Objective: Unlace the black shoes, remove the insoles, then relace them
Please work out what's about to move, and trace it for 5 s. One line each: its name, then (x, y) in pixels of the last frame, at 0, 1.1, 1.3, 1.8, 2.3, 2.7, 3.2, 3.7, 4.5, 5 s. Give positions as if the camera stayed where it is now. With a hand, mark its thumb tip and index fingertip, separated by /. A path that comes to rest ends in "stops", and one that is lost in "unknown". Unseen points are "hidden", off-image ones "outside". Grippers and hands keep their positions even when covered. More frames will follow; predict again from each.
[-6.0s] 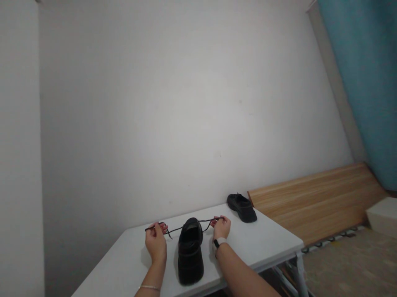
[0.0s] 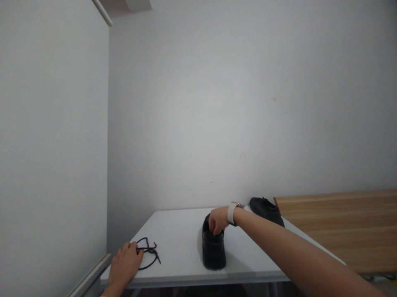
black shoe: (213, 245) (217, 239) (219, 239) (218, 239) (218, 239) (218, 239) (216, 239) (197, 229) (151, 216) (154, 218)
black shoelace: (148, 252) (139, 259) stops
gray insole: hidden (212, 215) (213, 214) (207, 202) (148, 223) (142, 249) (143, 251) (141, 251) (134, 260) (137, 256)
left hand: (139, 249)/(137, 250) (139, 250)/(137, 250) (139, 250)/(137, 251) (139, 250)/(137, 251) (139, 250)/(136, 240) (131, 255)/(140, 237) (145, 242)/(141, 241) (141, 251)/(142, 243) (143, 253)/(147, 244) (143, 251)/(148, 245)
right hand: (214, 237)/(213, 235) (219, 204)/(216, 205) (217, 200)/(217, 202) (211, 178)/(210, 179) (162, 233)/(158, 233) (151, 273)/(143, 265) (220, 237)/(218, 229) (200, 232)/(199, 232) (141, 222)/(145, 217) (186, 222)/(183, 209)

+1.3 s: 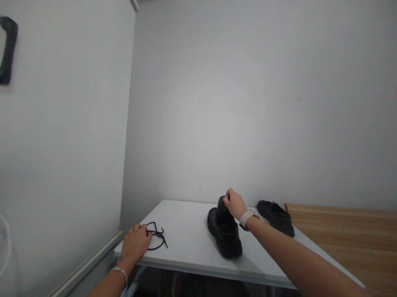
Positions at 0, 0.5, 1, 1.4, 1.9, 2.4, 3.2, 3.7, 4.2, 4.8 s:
black shoe: (225, 235) (224, 235) (224, 235) (224, 235) (222, 234) (203, 222) (159, 203) (162, 206) stops
gray insole: (223, 210) (221, 197) (162, 208) (152, 232) (153, 233) (151, 233) (145, 240) (148, 237) (150, 237) (162, 234)
black shoe: (276, 217) (276, 217) (276, 217) (276, 217) (276, 217) (276, 217) (276, 217) (276, 217) (254, 224) (220, 234)
left hand: (147, 232)/(145, 232) (148, 232)/(146, 232) (147, 232)/(145, 222) (140, 235)/(149, 221) (153, 226)/(149, 224) (149, 234)/(150, 227) (151, 235)/(155, 228) (151, 234)/(155, 229) (152, 233)/(156, 228) (165, 211)/(168, 206)
right hand: (225, 197)/(225, 199) (222, 175)/(221, 176) (171, 220)/(167, 219) (158, 255)/(151, 246) (226, 233)/(224, 225) (206, 225)/(205, 225) (151, 208)/(154, 203) (192, 213)/(190, 201) unknown

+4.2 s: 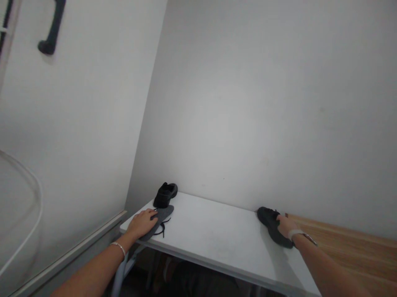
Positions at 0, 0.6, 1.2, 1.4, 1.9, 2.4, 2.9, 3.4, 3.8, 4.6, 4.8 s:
gray insole: (158, 221) (169, 220) stops
black shoe: (253, 227) (221, 231) (217, 237) stops
black shoelace: (275, 211) (275, 211) (275, 211) (215, 208) (216, 214) stops
left hand: (156, 218)/(158, 214) (171, 200)/(174, 195) (219, 199)/(216, 196) (218, 200)/(216, 199) (219, 219)/(217, 212) (216, 214)/(217, 211) (217, 215)/(219, 215) (216, 220)/(218, 218) (215, 220)/(218, 218) (212, 215)/(216, 214) (212, 215)/(214, 210)

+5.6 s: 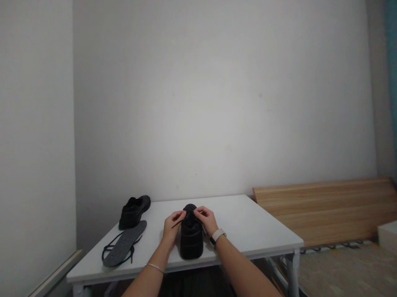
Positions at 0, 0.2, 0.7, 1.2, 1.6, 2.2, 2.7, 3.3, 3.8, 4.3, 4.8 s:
left hand: (187, 213)/(186, 212) (186, 212)/(186, 213) (186, 214)/(186, 213) (186, 213)/(186, 212) (185, 212)/(187, 213) (185, 213)/(185, 213) (185, 214)/(186, 213) (179, 210)/(177, 218) (181, 212)/(182, 216) (185, 214)/(185, 210) (185, 213)/(185, 212)
right hand: (194, 210)/(194, 213) (196, 208)/(195, 212) (197, 209)/(196, 212) (195, 211)/(194, 211) (198, 209)/(196, 212) (197, 209)/(198, 213) (196, 211)/(195, 213) (208, 202)/(208, 213) (198, 209)/(198, 211) stops

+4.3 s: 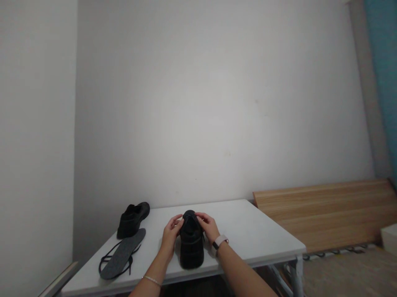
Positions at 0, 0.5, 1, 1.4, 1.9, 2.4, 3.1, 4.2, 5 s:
left hand: (185, 220)/(185, 216) (185, 220)/(185, 218) (185, 219)/(185, 218) (186, 218)/(186, 217) (185, 219)/(185, 218) (185, 219)/(184, 218) (184, 218)/(183, 217) (177, 216)/(176, 219) (178, 215)/(180, 223)
right hand: (195, 217)/(194, 215) (196, 215)/(196, 217) (197, 214)/(196, 215) (197, 214)/(196, 217) (197, 214)/(197, 216) (198, 214)/(197, 216) (199, 214)/(199, 215) (208, 208)/(205, 210) (201, 211)/(198, 216)

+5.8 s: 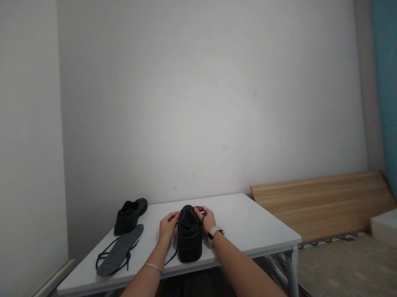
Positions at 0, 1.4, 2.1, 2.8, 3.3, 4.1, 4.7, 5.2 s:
left hand: (182, 213)/(182, 214) (181, 211)/(181, 212) (180, 211)/(179, 212) (180, 212)/(179, 214) (167, 210)/(168, 214) (160, 215)/(161, 212) (176, 217)/(174, 218) (182, 213)/(182, 211)
right hand: (195, 208)/(194, 210) (196, 208)/(196, 209) (198, 206)/(198, 206) (200, 205)/(199, 204) (207, 203)/(204, 205) (215, 200)/(212, 201) (203, 204)/(201, 206) (197, 206)/(197, 205)

